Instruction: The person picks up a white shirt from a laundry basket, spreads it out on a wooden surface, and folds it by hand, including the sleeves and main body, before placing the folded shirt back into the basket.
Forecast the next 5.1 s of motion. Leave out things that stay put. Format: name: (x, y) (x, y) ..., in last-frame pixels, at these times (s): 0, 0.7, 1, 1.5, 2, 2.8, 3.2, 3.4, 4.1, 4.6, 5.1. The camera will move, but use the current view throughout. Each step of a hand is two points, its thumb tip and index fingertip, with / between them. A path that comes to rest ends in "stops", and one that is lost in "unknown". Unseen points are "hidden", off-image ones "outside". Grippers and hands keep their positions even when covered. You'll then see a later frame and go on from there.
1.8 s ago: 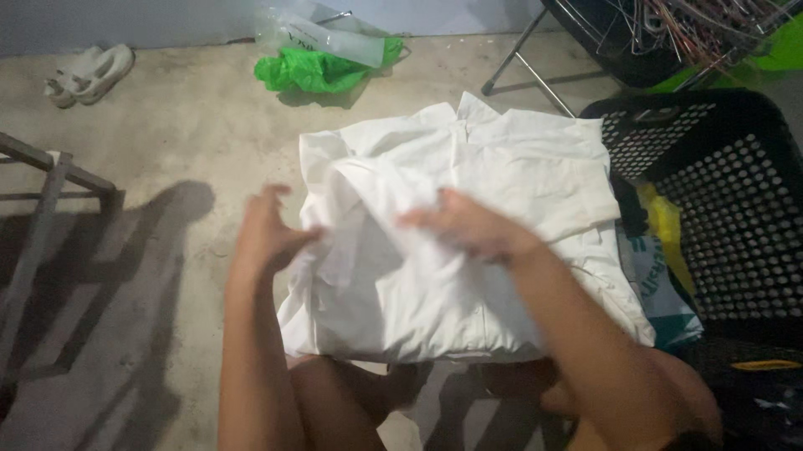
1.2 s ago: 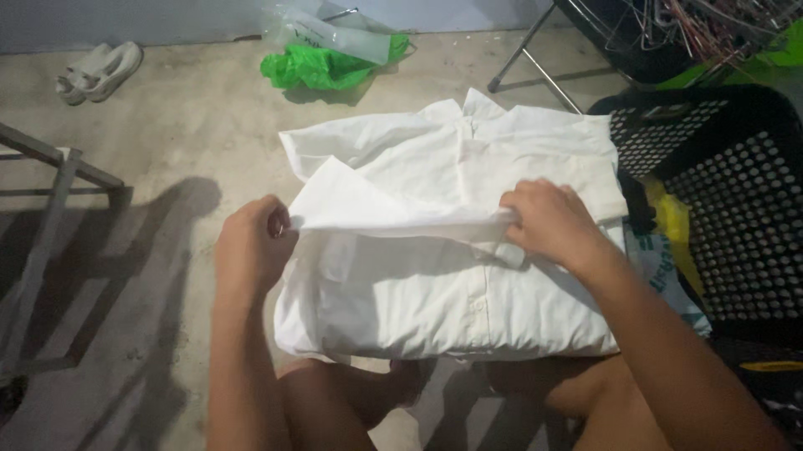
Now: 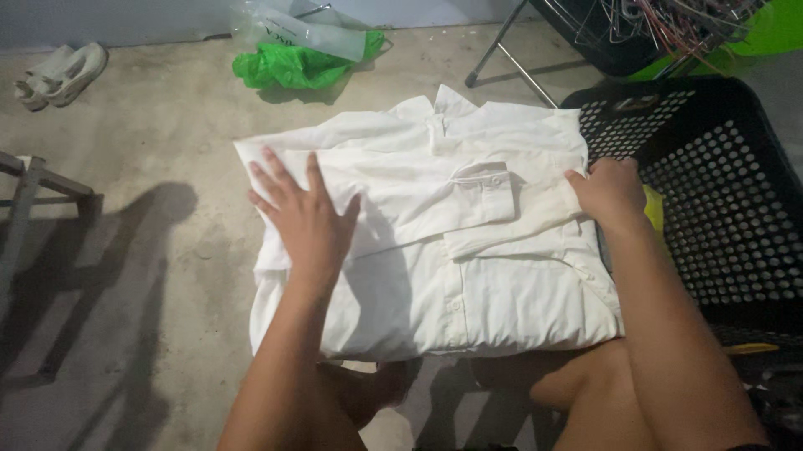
left hand: (358, 198)/(308, 156) (460, 244)/(437, 182) (455, 253)/(429, 189) (304, 262)/(257, 258) (302, 252)/(270, 249) (305, 289)/(286, 275) (360, 216)/(306, 173) (421, 203)/(372, 147) (388, 172)/(361, 129) (390, 168)/(370, 134) (337, 168)/(358, 149)
right hand: (569, 175)/(594, 175) (581, 173)/(606, 159) (457, 223)/(467, 177) (509, 183)/(526, 172) (510, 179)/(534, 152) (517, 175)/(539, 139) (514, 183)/(542, 139) (507, 176)/(542, 144) (518, 176)/(531, 171) (520, 168)/(535, 152) (412, 149)/(395, 119)

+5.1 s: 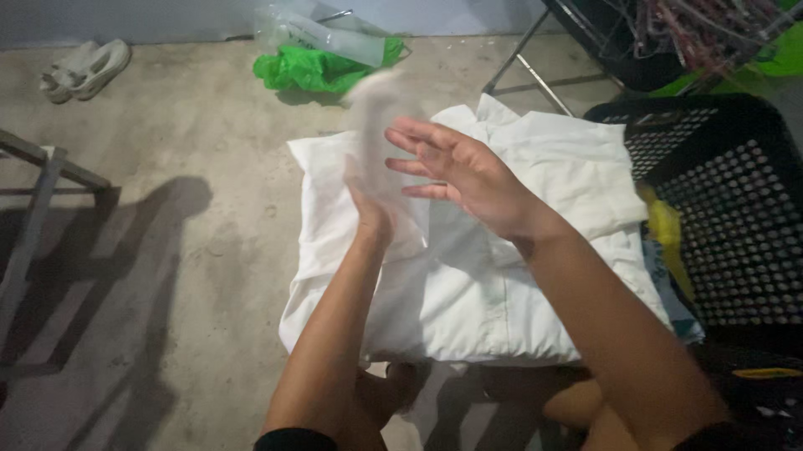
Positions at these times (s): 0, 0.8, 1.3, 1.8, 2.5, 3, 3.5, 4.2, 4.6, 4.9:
left hand: (352, 174)/(373, 156) (315, 167)/(311, 147) (350, 188)/(338, 155) (364, 182)/(360, 153) (393, 195)/(376, 154) (420, 218)/(385, 169) (428, 231)/(391, 182) (355, 264)/(315, 228) (408, 247)/(375, 201) (460, 248)/(448, 201)
right hand: (433, 157)/(416, 127) (432, 237)/(416, 208) (447, 237)/(438, 222) (442, 250)/(448, 225) (406, 228)/(409, 177) (443, 228)/(447, 183) (470, 248)/(488, 197) (453, 268)/(475, 209) (454, 253)/(474, 201) (464, 244)/(468, 202)

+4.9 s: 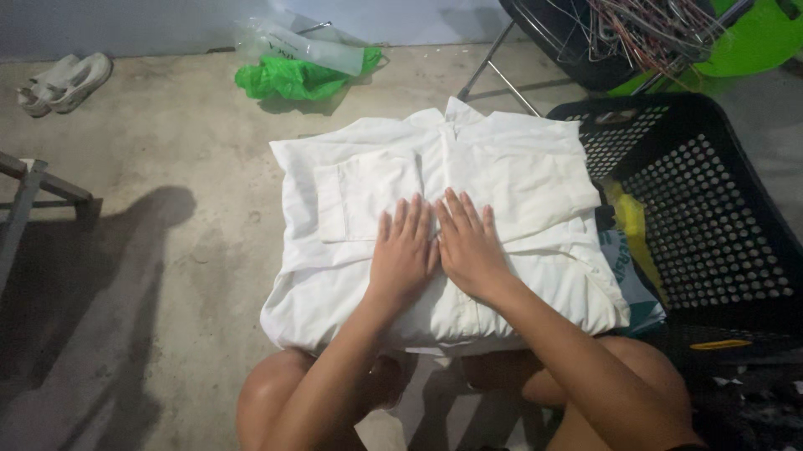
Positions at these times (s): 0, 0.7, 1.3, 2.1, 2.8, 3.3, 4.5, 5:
white long-sleeved shirt: (439, 231) (443, 233) (444, 245) (444, 241) (463, 241) (464, 245) (460, 235) (468, 238)
left hand: (438, 243)/(425, 200) (307, 178)/(271, 165) (294, 145)/(265, 142) (395, 263)/(365, 226) (333, 203)/(304, 197) (337, 178)/(309, 162) (337, 154)/(315, 129) (351, 145)/(327, 114)
right hand: (441, 240)/(443, 201) (552, 158)/(574, 147) (527, 168)/(559, 138) (398, 310)/(417, 257) (335, 385)/(332, 370) (326, 317)/(325, 314) (304, 299)/(313, 287) (318, 314)/(322, 285)

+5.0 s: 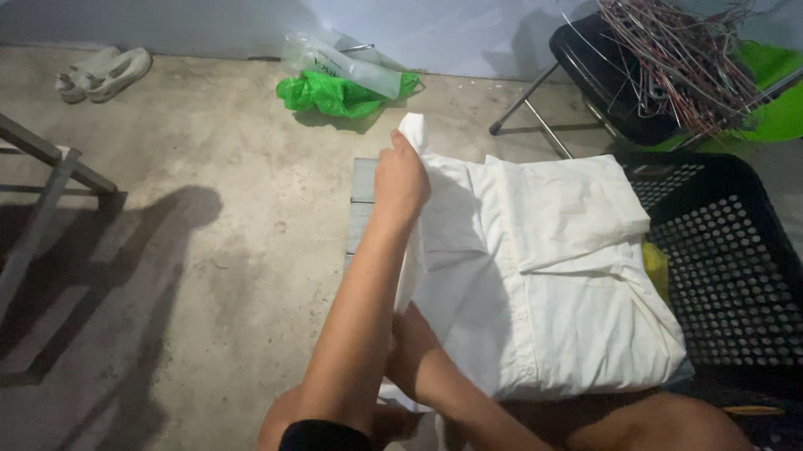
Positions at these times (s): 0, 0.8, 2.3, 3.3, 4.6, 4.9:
white long-sleeved shirt: (524, 276) (534, 280) (555, 278) (568, 285) (480, 277) (483, 277)
left hand: (408, 162)/(389, 129) (417, 137)/(402, 105) (567, 214)/(567, 180) (517, 192)/(488, 189) (447, 270)/(402, 243) (451, 225)/(415, 203)
right hand: (363, 335)/(368, 305) (458, 446)/(469, 436) (567, 235)/(581, 222) (624, 243)/(640, 247) (539, 252)/(536, 238) (540, 236)/(570, 217)

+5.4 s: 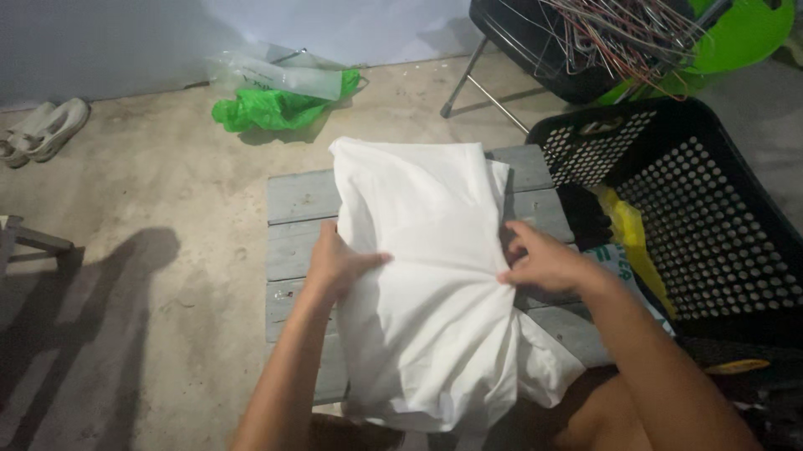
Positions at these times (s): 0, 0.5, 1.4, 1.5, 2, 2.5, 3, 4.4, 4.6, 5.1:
white long-sleeved shirt: (427, 282) (431, 283) (433, 287) (433, 293) (447, 312) (457, 108) (422, 246) (427, 262) (434, 270) (434, 278)
left hand: (389, 257)/(343, 224) (368, 217)/(369, 222) (368, 262)/(360, 193) (362, 274)/(350, 203) (369, 244)/(374, 241) (267, 24)/outside (373, 331)/(341, 278) (396, 280)/(382, 258) (412, 297)/(419, 287) (393, 298)/(397, 291)
right hand: (497, 275)/(508, 222) (478, 208)/(477, 213) (505, 258)/(489, 192) (503, 281)/(487, 205) (523, 258)/(519, 244) (616, 55)/outside (493, 329)/(505, 292) (517, 332)/(483, 288) (503, 307)/(499, 292) (516, 320)/(494, 286)

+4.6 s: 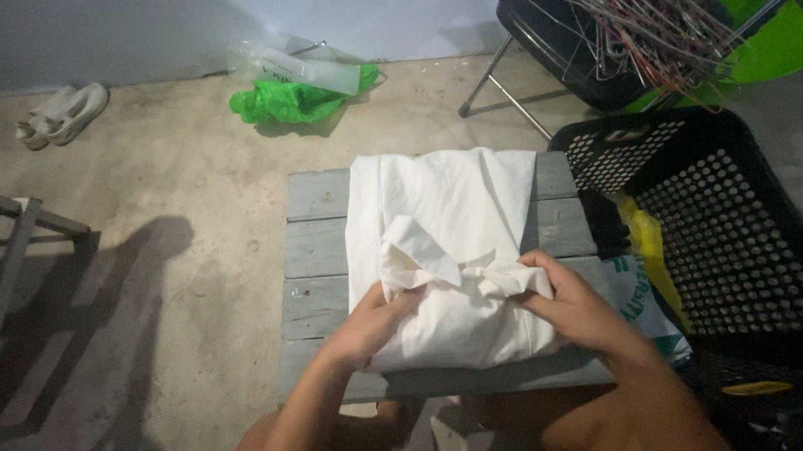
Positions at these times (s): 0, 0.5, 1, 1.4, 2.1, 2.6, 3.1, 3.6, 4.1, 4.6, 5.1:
white long-sleeved shirt: (444, 261) (443, 269) (452, 252) (453, 251) (442, 253) (440, 253) (442, 264) (448, 268) (456, 239) (455, 242) (426, 268)
left hand: (421, 287)/(427, 277) (402, 288)/(405, 281) (388, 252)/(384, 221) (409, 278)/(353, 238) (464, 322)/(423, 236) (439, 368)/(448, 289) (449, 371)/(442, 343) (439, 363)/(444, 335) (424, 237)/(421, 222) (416, 257)/(381, 218) (385, 261)/(369, 265)
right hand: (513, 300)/(509, 285) (526, 314)/(504, 279) (514, 267)/(505, 264) (529, 255)/(566, 220) (459, 303)/(465, 245) (457, 306)/(456, 250) (461, 297)/(463, 264) (436, 307)/(414, 290) (515, 225)/(494, 235) (502, 288)/(503, 255) (511, 280)/(509, 257)

